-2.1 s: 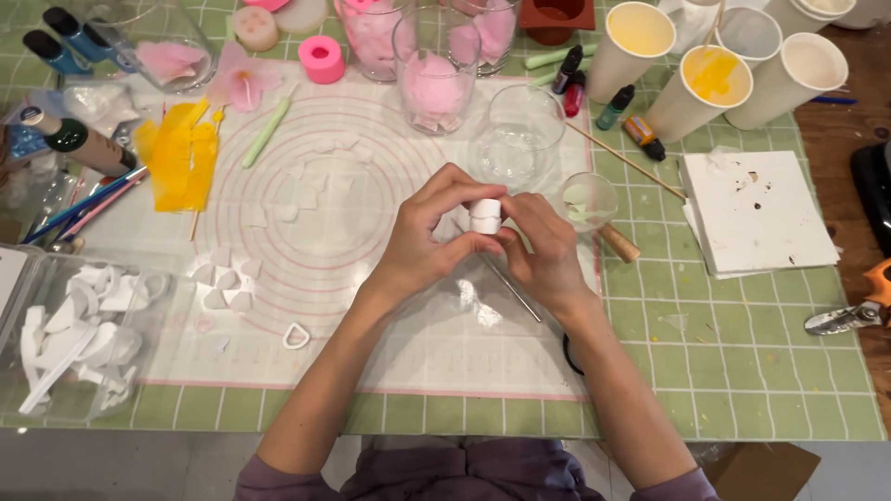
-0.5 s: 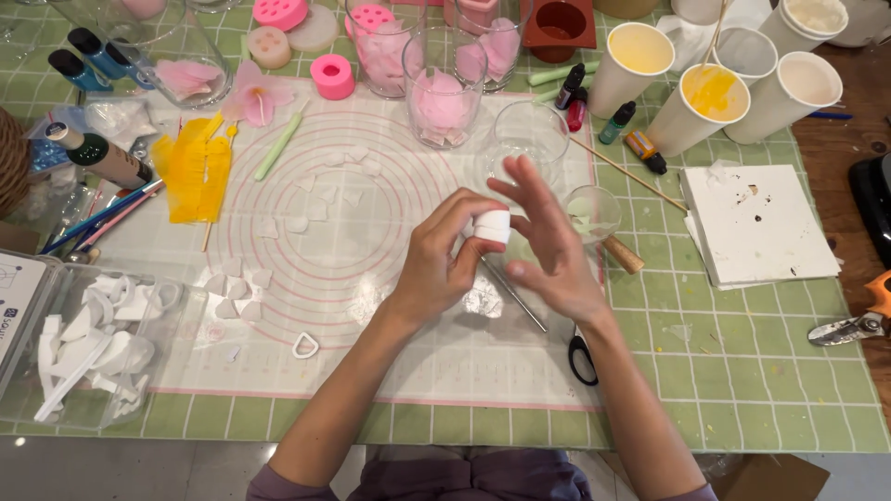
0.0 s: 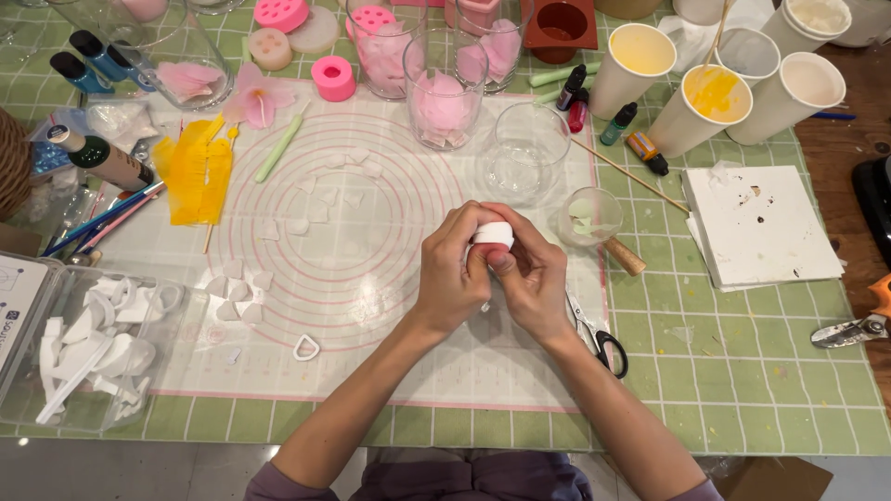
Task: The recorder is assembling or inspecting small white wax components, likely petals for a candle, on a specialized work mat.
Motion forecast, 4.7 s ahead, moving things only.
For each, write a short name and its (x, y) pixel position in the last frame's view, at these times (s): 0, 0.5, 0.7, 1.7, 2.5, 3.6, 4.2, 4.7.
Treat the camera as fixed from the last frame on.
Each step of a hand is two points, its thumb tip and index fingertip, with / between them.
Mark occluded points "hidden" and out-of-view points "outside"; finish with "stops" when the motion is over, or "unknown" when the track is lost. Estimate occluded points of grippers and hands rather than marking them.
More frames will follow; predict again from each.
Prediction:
white petal mold half: (493, 239) (490, 239) (488, 238) (581, 87) (706, 184) (673, 250) (621, 234) (558, 196)
white petal mold half: (494, 228) (492, 229) (490, 229) (593, 71) (724, 164) (689, 231) (633, 219) (570, 183)
white heater knob: hidden hidden hidden hidden outside (890, 96) (835, 106) hidden
left hand: (482, 244)/(495, 226) (485, 240)/(495, 229) (484, 239)/(494, 230) (600, 84)/(598, 70) (735, 193)/(722, 175) (698, 262)/(692, 236) (637, 239)/(634, 222) (576, 197)/(576, 189)
right hand: (491, 253)/(489, 208) (490, 249)/(485, 210) (487, 248)/(483, 210) outside/(884, 74) outside outside outside/(869, 112) (865, 78)/(839, 99)

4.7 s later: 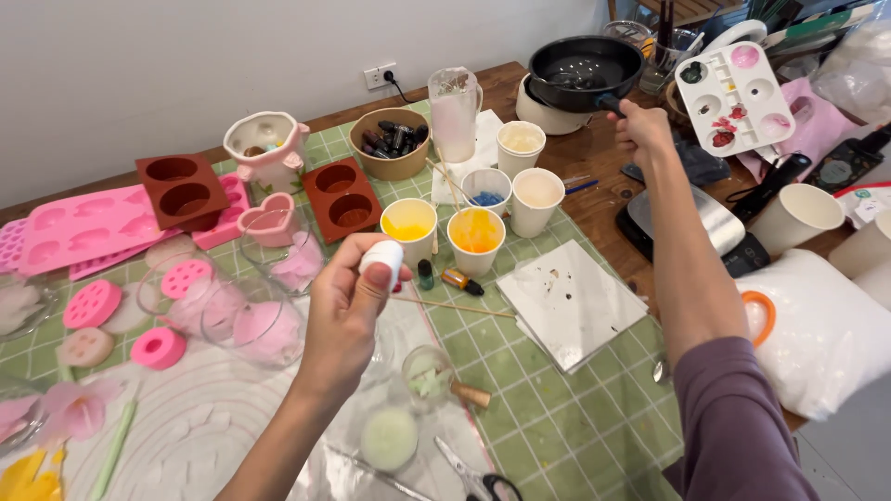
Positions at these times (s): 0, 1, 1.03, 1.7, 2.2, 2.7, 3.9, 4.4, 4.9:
white petal mold half: (380, 264) (316, 309) (318, 311) (332, 300) (346, 300) (367, 328) (372, 343) (363, 322) (324, 365)
white petal mold half: (386, 252) (323, 304) (326, 305) (333, 297) (341, 294) (355, 318) (359, 333) (356, 314) (381, 310)
black saucepan: (585, 71) (588, 209) (592, 211) (605, 213) stops
left hand: (387, 263)/(398, 253) (305, 313)/(332, 294) (306, 318)/(334, 297) (330, 309)/(342, 288) (342, 304)/(351, 294) (349, 339)/(350, 319) (364, 348)/(357, 332) (351, 334)/(331, 315) (331, 373)/(324, 349)
right hand: (623, 100)/(613, 118) (672, 278)/(653, 295) (675, 283)/(656, 300) (606, 326)/(615, 296) (351, 328)/(343, 271) (352, 344)/(352, 299) (374, 364)/(364, 304) (381, 328)/(374, 302) (398, 307)/(379, 291)

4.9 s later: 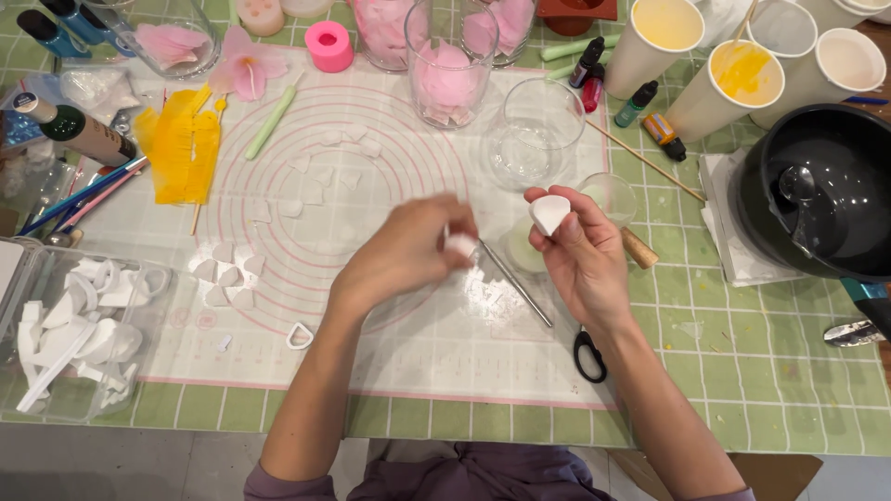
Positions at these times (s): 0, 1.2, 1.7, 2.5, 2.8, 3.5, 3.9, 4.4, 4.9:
white petal mold half: (461, 246) (471, 263) stops
white petal mold half: (550, 213) (540, 235) (555, 258) (553, 255) (523, 268) (455, 298) (451, 309) (446, 300) (449, 293)
thin white wax petal: (550, 207) (500, 204) (516, 224) (359, 180) (304, 165) (321, 248) hidden hidden hidden
left hand: (475, 259)/(476, 232) (492, 206)/(489, 204) (508, 226)/(500, 224) (509, 238)/(500, 232) (301, 166)/(300, 162) (321, 266)/(319, 246) (319, 262)/(315, 249) (320, 248)/(306, 231) (328, 256)/(303, 231)
right hand: (573, 216)/(555, 191) (534, 230)/(529, 224) (516, 240)/(512, 233) (520, 239)/(514, 233) (520, 236)/(492, 242) (455, 294)/(429, 286) (446, 305)/(423, 298) (458, 294)/(420, 283) (460, 284)/(425, 273)

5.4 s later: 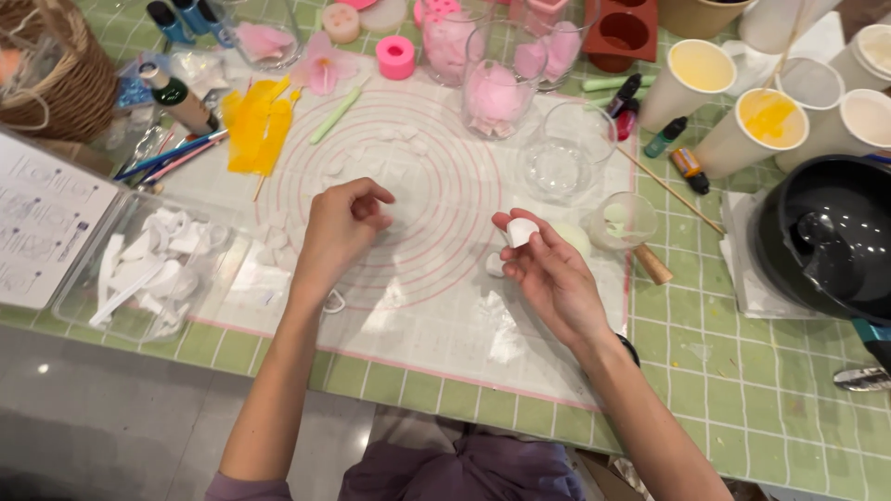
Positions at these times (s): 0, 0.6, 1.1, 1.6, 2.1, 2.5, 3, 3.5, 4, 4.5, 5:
white petal mold half: (494, 264) (494, 264) (494, 264) (494, 264) (501, 252) (526, 204) (528, 221) (506, 185) (532, 219) (541, 232) (566, 239)
white petal mold half: (521, 231) (551, 211) (551, 211) (571, 208) (574, 209) (556, 215) (553, 217) (552, 216) (556, 215) (551, 217) (567, 219)
thin white wax petal: (388, 206) (545, 207) (549, 206) (571, 204) (575, 205) (556, 211) (555, 215) (553, 213) (558, 213) hidden hidden
left hand: (381, 223)/(382, 199) (546, 210)/(546, 206) (546, 206)/(542, 200) (509, 225)/(504, 219) (493, 269)/(497, 247) (518, 220)/(529, 181) (528, 216)/(535, 199) (499, 182)/(515, 162) (522, 212)/(521, 199) (537, 227)/(535, 213) (547, 238)/(553, 222)
right hand: (538, 235)/(513, 211) (570, 217)/(552, 187) (563, 220)/(549, 188) (578, 216)/(569, 183) (584, 216)/(574, 185) (561, 224)/(552, 193) (552, 231)/(548, 197) (575, 221)/(554, 191) (584, 216)/(556, 193) (580, 220)/(547, 198) (551, 242)/(570, 198)

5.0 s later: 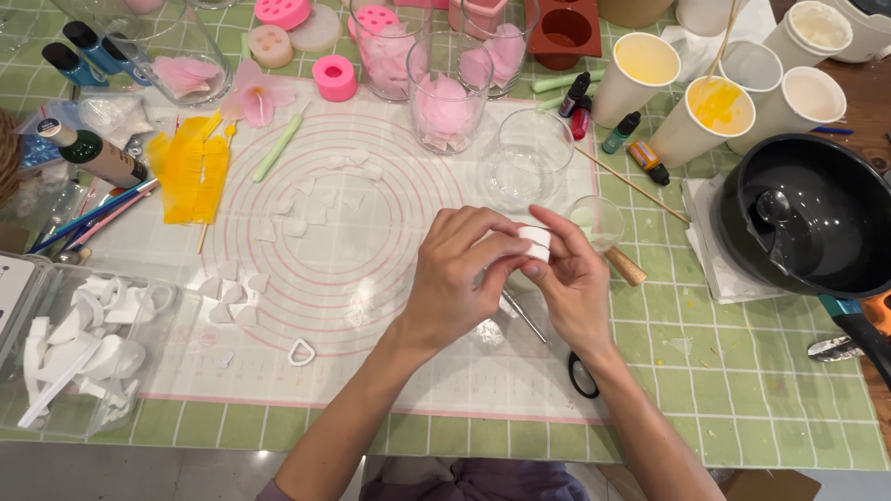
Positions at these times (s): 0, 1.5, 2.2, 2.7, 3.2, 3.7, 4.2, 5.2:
left hand: (517, 260)/(521, 245) (549, 285)/(524, 171) (529, 263)/(525, 244) (536, 259)/(527, 251) (536, 250)/(534, 235) (545, 280)/(534, 243) (532, 264)/(522, 245) (535, 253)/(523, 229)
right hand: (521, 261)/(534, 210) (554, 285)/(552, 238) (510, 275)/(503, 199) (516, 250)/(506, 214) (542, 270)/(523, 187) (552, 268)/(522, 204) (530, 267)/(506, 218) (557, 244)/(523, 202)

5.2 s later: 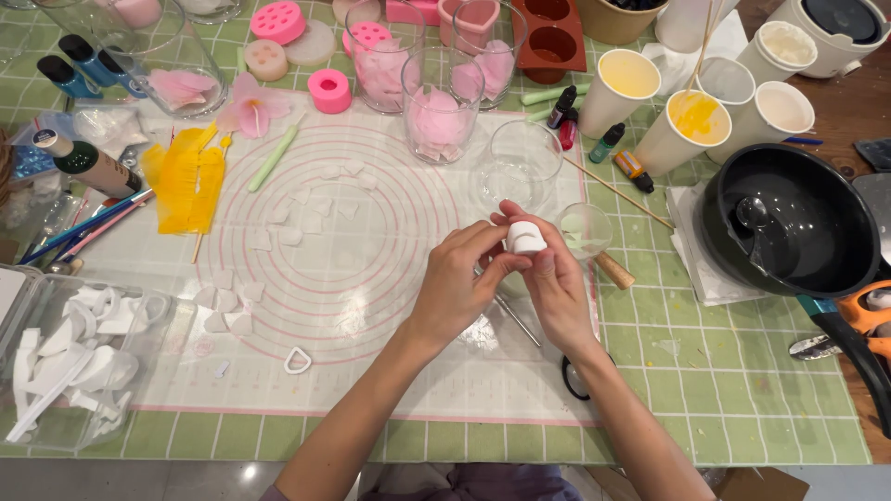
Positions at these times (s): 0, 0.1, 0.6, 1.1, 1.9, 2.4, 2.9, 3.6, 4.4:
white petal mold half: (526, 245) (527, 245) (529, 257) (530, 285) (534, 273) (512, 266) (503, 264) (503, 244) (469, 246)
white petal mold half: (523, 231) (526, 231) (529, 245) (529, 275) (533, 257) (515, 251) (504, 254) (515, 225) (521, 241)
left hand: (525, 262)/(514, 239) (525, 260)/(511, 230) (541, 286)/(536, 222) (548, 297)/(536, 253) (552, 296)/(550, 242) (519, 270)/(529, 242) (502, 265)/(515, 253) (502, 236)/(520, 211) (471, 249)/(472, 236)
right hand: (547, 252)/(513, 212) (545, 250)/(512, 214) (525, 261)/(519, 239) (532, 285)/(520, 272) (558, 291)/(556, 216) (534, 309)/(554, 196) (500, 280)/(495, 231) (517, 267)/(541, 188) (548, 237)/(522, 221)

